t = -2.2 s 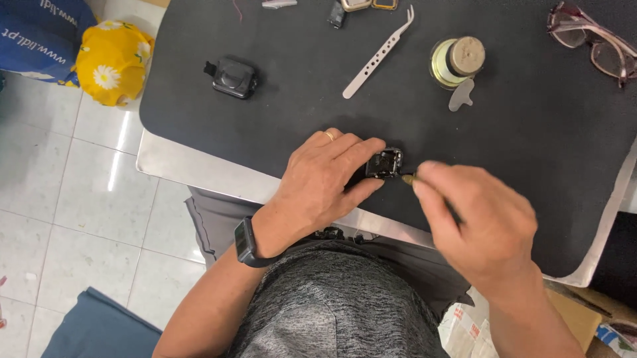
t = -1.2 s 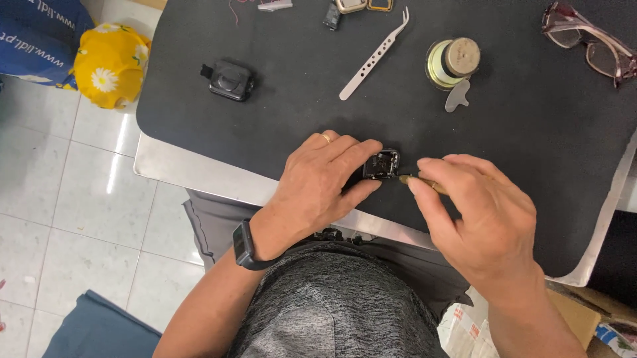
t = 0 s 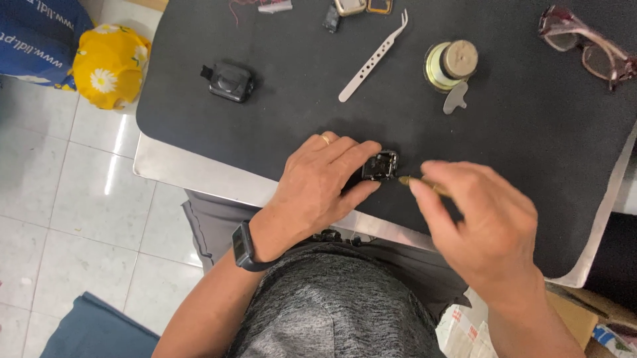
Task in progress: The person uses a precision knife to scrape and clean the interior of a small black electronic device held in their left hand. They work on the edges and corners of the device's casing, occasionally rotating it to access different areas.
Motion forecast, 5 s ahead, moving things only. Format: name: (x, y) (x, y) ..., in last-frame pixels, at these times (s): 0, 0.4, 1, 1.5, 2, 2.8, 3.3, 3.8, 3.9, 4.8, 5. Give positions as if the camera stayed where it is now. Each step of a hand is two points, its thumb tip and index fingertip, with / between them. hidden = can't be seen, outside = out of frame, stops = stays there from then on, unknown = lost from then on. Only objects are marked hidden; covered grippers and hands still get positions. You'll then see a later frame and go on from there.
brass-handled precision knife: (428, 186) (399, 180) (398, 181) (402, 182) (430, 183) (403, 183) (427, 186) (406, 184) (425, 187) (401, 184) (403, 184)
right hand: (420, 176)/(430, 168) (414, 186)/(408, 185) (412, 190)/(408, 190) (421, 182)/(418, 186) (413, 166)/(430, 166) (416, 176)/(421, 176) (432, 178)/(432, 166) (427, 172)/(428, 182) (425, 177)/(429, 169) (416, 183)/(414, 179) (424, 182)/(420, 180)

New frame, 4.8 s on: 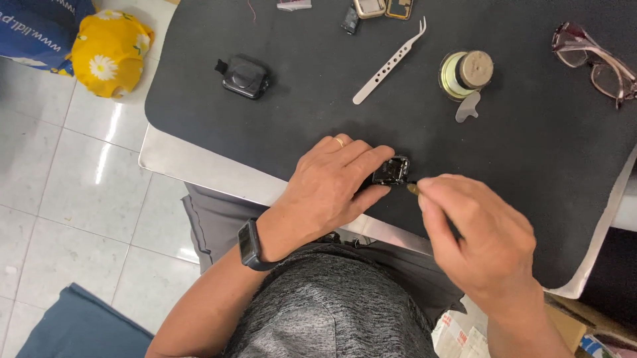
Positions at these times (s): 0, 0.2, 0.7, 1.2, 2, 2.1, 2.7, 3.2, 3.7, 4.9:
brass-handled precision knife: (414, 189) (416, 188) (448, 191) (410, 186) (449, 189) (415, 190) (414, 190) (453, 192) (417, 189) (430, 191)
right hand: (429, 188)/(428, 184) (437, 188)/(433, 186) (434, 176)/(451, 167) (428, 187)/(422, 187) (436, 178)/(452, 164) (431, 192)/(427, 187) (432, 190)/(427, 187) (438, 178)/(454, 168) (434, 182)/(430, 184) (434, 184)/(432, 181)

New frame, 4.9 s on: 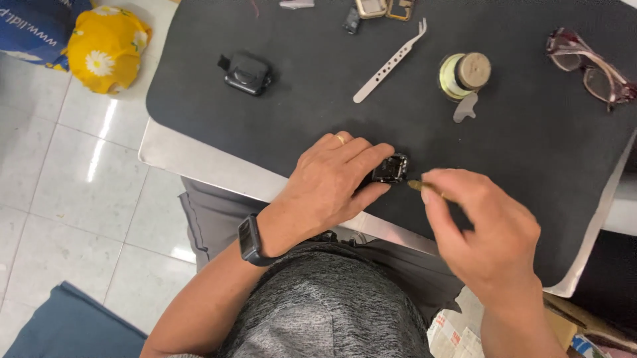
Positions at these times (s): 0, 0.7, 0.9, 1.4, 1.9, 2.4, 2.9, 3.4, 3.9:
brass-handled precision knife: (430, 188) (439, 190) (433, 189) (445, 190) (446, 197) (446, 205) stops
left hand: (388, 184)/(389, 153) (387, 184)/(387, 152) (387, 183)/(389, 152) (388, 183)/(388, 153) (387, 185)/(390, 152) (380, 184)/(391, 150) (380, 184)/(392, 150) (380, 186)/(393, 156) (375, 184)/(396, 158)
right hand: (434, 181)/(432, 178) (433, 181)/(442, 174) (435, 182)/(431, 179) (434, 178)/(447, 170) (435, 183)/(450, 182) (431, 190)/(451, 189) (432, 184)/(447, 186) stops

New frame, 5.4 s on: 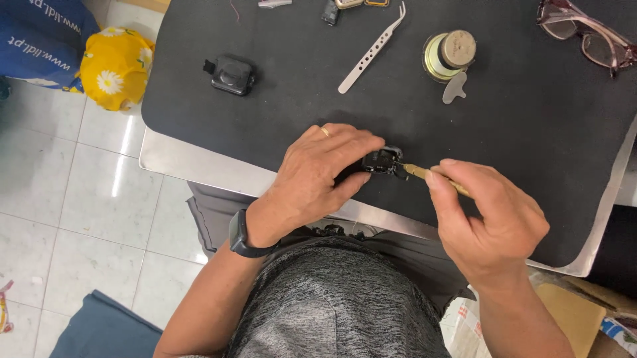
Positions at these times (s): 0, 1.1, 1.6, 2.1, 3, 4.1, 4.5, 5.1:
brass-handled precision knife: (438, 179) (443, 185) (439, 186) (440, 185) (420, 179) (410, 176) (416, 180) (413, 188)
left hand: (368, 172)/(381, 142) (372, 172)/(382, 142) (374, 176)/(380, 143) (376, 176)/(379, 144) (376, 175)/(378, 143) (375, 175)/(379, 146) (373, 174)/(385, 155) (369, 175)/(382, 159)
right hand: (440, 163)/(448, 169) (436, 170)/(449, 168) (432, 170)/(444, 168) (432, 170)/(444, 169) (430, 170)/(440, 172) (420, 173)/(425, 174) (427, 175)/(439, 176) (421, 180)/(440, 183)

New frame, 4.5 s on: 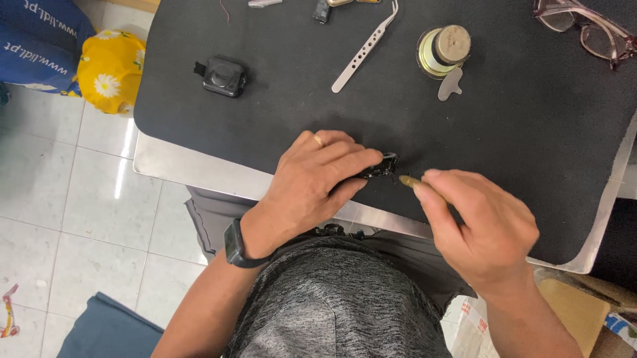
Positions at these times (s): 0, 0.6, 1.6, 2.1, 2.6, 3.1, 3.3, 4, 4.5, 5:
brass-handled precision knife: (411, 182) (408, 191) (393, 186) (392, 186) (393, 185) (390, 186) (389, 186) (390, 187) (383, 186) (379, 185)
right hand: (423, 177)/(434, 178) (416, 182)/(435, 185) (401, 179)/(417, 177) (401, 179)/(417, 180) (402, 178)/(418, 177) (398, 179)/(412, 177) (396, 178)/(412, 179) (397, 181)/(413, 180) (388, 182)/(396, 182) (395, 180)/(376, 178)

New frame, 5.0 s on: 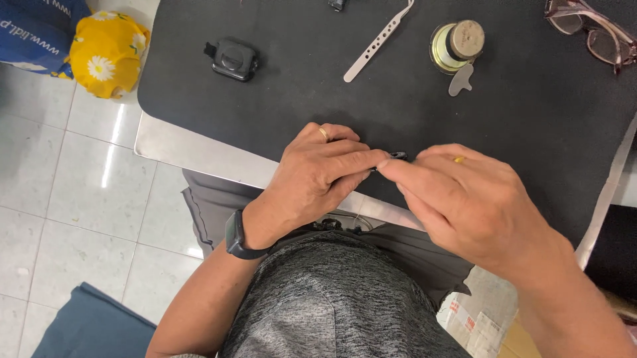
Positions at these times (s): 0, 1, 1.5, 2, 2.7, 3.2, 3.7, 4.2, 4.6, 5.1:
open black smartwatch casing: (395, 157) (377, 167) (373, 168) (386, 168) (391, 156) (391, 156) (387, 161) (378, 168) stops
left hand: (371, 167)/(385, 154) (353, 159)/(382, 153) (358, 162)/(381, 153) (351, 163)/(384, 157) (359, 162)/(382, 153) stops
right hand: (407, 170)/(391, 165) (392, 163)/(394, 155) (399, 172)/(383, 165) (394, 160)/(388, 150) (401, 179)/(379, 181) (406, 172)/(382, 175) (393, 165)/(398, 158) (394, 168)/(385, 164) (401, 166)/(393, 160) (401, 167)/(391, 161)

